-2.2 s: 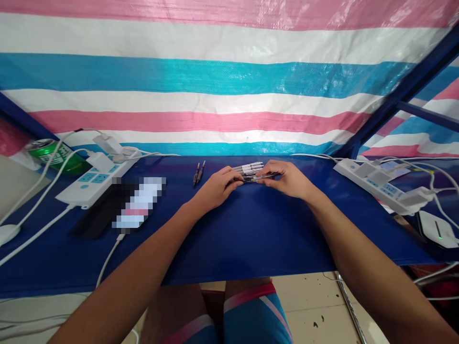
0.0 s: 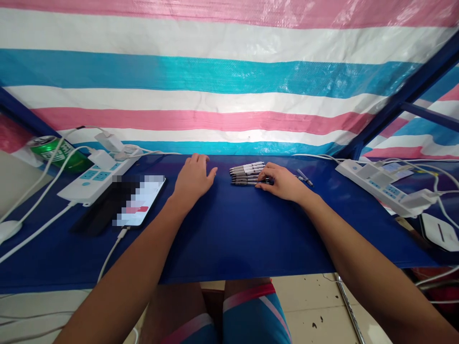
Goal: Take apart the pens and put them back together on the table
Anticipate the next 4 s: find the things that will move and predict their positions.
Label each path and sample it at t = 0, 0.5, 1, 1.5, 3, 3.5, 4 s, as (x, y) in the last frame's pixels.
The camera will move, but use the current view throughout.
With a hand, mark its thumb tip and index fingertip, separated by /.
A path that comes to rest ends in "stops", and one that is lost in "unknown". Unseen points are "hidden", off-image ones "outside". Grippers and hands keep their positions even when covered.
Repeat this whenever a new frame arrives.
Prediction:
black-grip pen section with refill: (207, 170) (211, 169) (215, 167) (236, 172) (241, 176) (242, 180) (245, 188)
clear pen barrel: (300, 178) (289, 176) (279, 174) (270, 172) (257, 177) (257, 180) (262, 187)
left hand: (216, 169)/(212, 163) (208, 174)/(203, 171) (210, 172)/(211, 166) (234, 175)/(243, 173) (246, 182)/(245, 167) (245, 185)/(247, 181) (212, 168)/(205, 161)
right hand: (258, 187)/(259, 184) (267, 176)/(267, 176) (281, 173)/(278, 174) (265, 174)/(266, 172) (255, 177)/(256, 179) (254, 178)/(255, 181) (252, 190)/(253, 187)

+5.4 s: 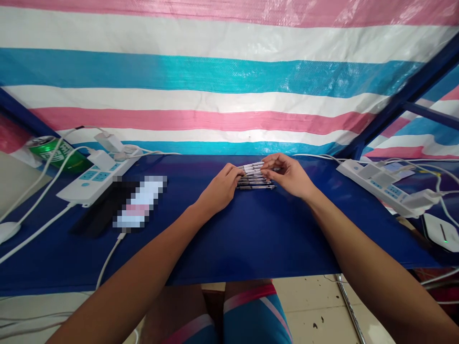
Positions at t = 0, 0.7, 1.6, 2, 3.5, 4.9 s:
black-grip pen section with refill: (241, 172) (241, 176) (240, 177) (241, 176) (245, 179) (254, 188)
clear pen barrel: (269, 167) (263, 171) (257, 178) (256, 178) (261, 178) hidden
left hand: (238, 178)/(247, 178) (246, 182)/(244, 170) (247, 182)/(243, 172) (247, 181)/(242, 171) (245, 178)/(244, 176) (260, 197)/(252, 163)
right hand: (262, 173)/(264, 163) (257, 179)/(259, 168) (253, 184)/(252, 178) (254, 180)/(257, 191) (257, 178)/(258, 188) (271, 164)/(270, 166)

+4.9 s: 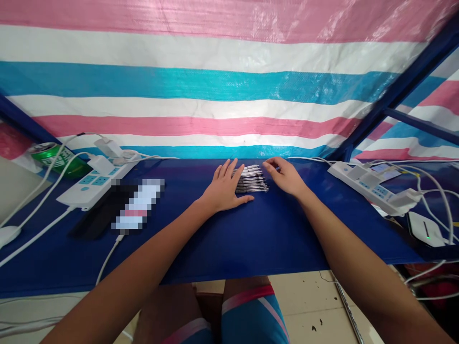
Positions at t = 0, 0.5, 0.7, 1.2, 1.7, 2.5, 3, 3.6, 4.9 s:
left hand: (254, 199)/(246, 167) (261, 190)/(250, 165) (264, 188)/(253, 167) (263, 193)/(255, 169) (265, 197)/(260, 172) (260, 193)/(258, 174) (260, 193)/(258, 174) (261, 194)/(260, 174) (247, 176)/(248, 171)

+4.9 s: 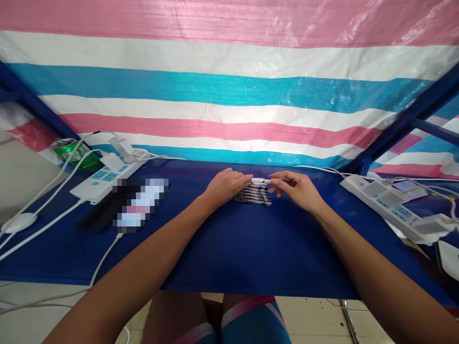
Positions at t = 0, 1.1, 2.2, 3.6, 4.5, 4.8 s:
white-grip pen section with refill: (250, 180) (254, 181) (246, 170) (194, 185) stops
white pen barrel: (263, 181) (264, 181) (279, 174) hidden hidden hidden
left hand: (250, 183)/(252, 178) (252, 187)/(258, 180) (244, 175)/(245, 171) (249, 178)/(251, 178) (247, 187)/(251, 183) (248, 189)/(253, 186)
right hand: (273, 183)/(269, 181) (267, 187)/(266, 183) (279, 179)/(276, 172) (274, 181)/(265, 178) (269, 185)/(266, 183) (271, 190)/(269, 186)

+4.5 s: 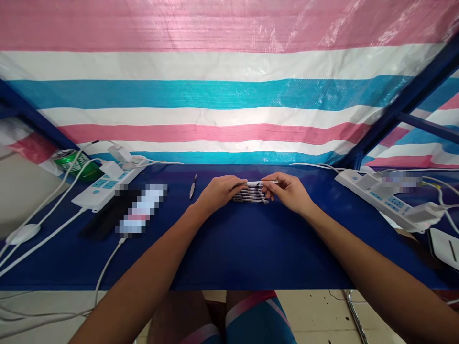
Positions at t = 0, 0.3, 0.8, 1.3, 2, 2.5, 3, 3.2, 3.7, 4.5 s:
white-grip pen section with refill: (247, 183) (247, 184) (247, 185) (247, 185) (248, 184) (222, 168) (204, 179) (197, 184) stops
white pen barrel: (264, 183) (264, 183) (264, 184) (264, 184) (273, 182) (283, 173) (287, 180) hidden hidden hidden
left hand: (244, 187)/(248, 183) (245, 189)/(250, 186) (245, 190)/(249, 186) (245, 190)/(249, 187) (244, 190)/(248, 186) (225, 174)/(223, 173) (219, 177)/(216, 171) (235, 184)/(242, 182) (238, 185)/(246, 186) (247, 187)/(250, 184)
right hand: (265, 184)/(262, 183) (267, 188)/(265, 185) (264, 187)/(262, 184) (263, 188)/(260, 185) (267, 186)/(265, 182) (281, 175)/(283, 166) (282, 180)/(280, 174) (274, 182)/(270, 179) (267, 186)/(261, 177) (267, 181)/(263, 181)

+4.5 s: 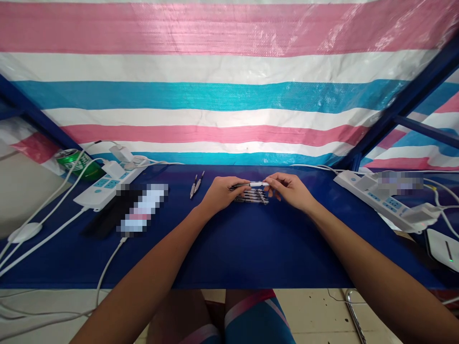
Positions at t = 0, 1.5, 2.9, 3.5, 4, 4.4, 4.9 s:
white-grip pen section with refill: (248, 184) (251, 185) (212, 178) (204, 186) (197, 192) (196, 195) (199, 188)
white pen barrel: (262, 184) (261, 187) (283, 185) (282, 181) (283, 181) (284, 187) hidden
left hand: (248, 188)/(251, 185) (249, 189)/(253, 187) (216, 177)/(206, 167) (208, 177)/(212, 170) (205, 176)/(208, 175) (206, 175)/(207, 176) (237, 185)/(243, 186)
right hand: (267, 182)/(264, 182) (264, 187)/(258, 189) (276, 180)/(280, 173) (275, 181)/(278, 172) (274, 181)/(277, 172) (284, 172)/(280, 174) (270, 188)/(259, 189)

